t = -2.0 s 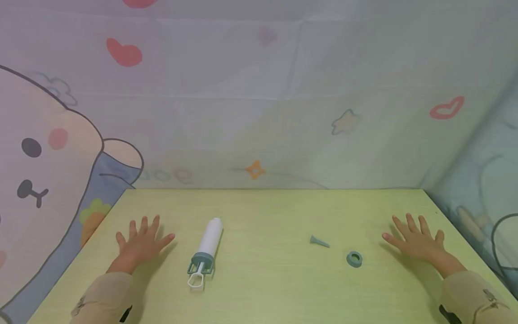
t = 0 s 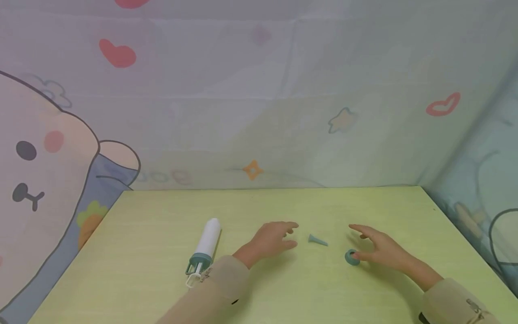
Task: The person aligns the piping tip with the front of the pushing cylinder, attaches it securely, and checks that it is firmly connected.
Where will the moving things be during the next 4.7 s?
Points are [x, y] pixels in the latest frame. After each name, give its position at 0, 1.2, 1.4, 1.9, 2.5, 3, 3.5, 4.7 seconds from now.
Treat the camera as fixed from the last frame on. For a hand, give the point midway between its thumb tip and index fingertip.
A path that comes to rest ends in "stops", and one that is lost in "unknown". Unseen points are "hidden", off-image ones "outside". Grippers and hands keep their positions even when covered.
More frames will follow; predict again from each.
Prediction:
teal coupler ring: [352, 257] [352, 257] [352, 257] [352, 256] [349, 249] [338, 243] [326, 242] [309, 245]
left hand: [293, 230] [304, 232] [306, 232] [307, 234] [304, 235] [300, 233] [297, 236] [300, 238]
right hand: [343, 235] [342, 248] [342, 251] [342, 251] [340, 242] [331, 238] [319, 238] [304, 240]

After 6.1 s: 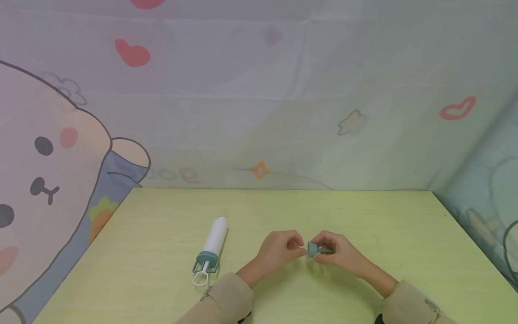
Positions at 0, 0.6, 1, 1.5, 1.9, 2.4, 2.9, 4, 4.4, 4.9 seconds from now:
white piping cylinder with plunger: [213, 248] [213, 248] [213, 248] [213, 249] [215, 248] [231, 250] [246, 255] [263, 267] stops
slender teal piping tip: [322, 250] [325, 251] [326, 250] [328, 250] [328, 250] [329, 250] [325, 250] [314, 258] stops
teal coupler ring: [312, 249] [315, 250] [316, 249] [317, 249] [319, 248] [318, 248] [315, 249] [302, 259] stops
left hand: [299, 243] [256, 227] [228, 221] [222, 224] [226, 224] [246, 233] [260, 244] [277, 256] stops
right hand: [307, 246] [309, 246] [310, 246] [312, 245] [312, 245] [312, 245] [309, 245] [297, 254] [297, 252] [297, 249]

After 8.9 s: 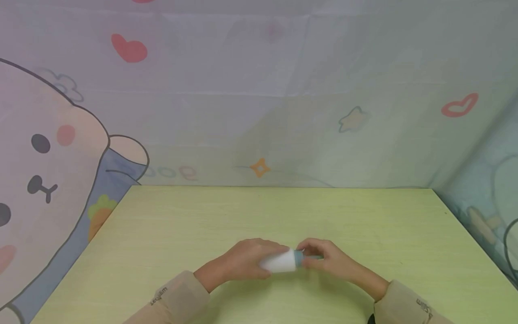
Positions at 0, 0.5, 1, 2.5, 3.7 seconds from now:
white piping cylinder with plunger: [261, 265] [260, 264] [260, 265] [265, 257] [274, 239]
slender teal piping tip: [312, 257] [311, 257] hidden [311, 253] [312, 239]
teal coupler ring: [299, 258] [298, 257] [298, 259] [300, 253] [304, 239]
left hand: [276, 254] [275, 254] [275, 255] [277, 250] [282, 234]
right hand: [295, 249] [294, 250] [295, 245] [294, 249] [298, 235]

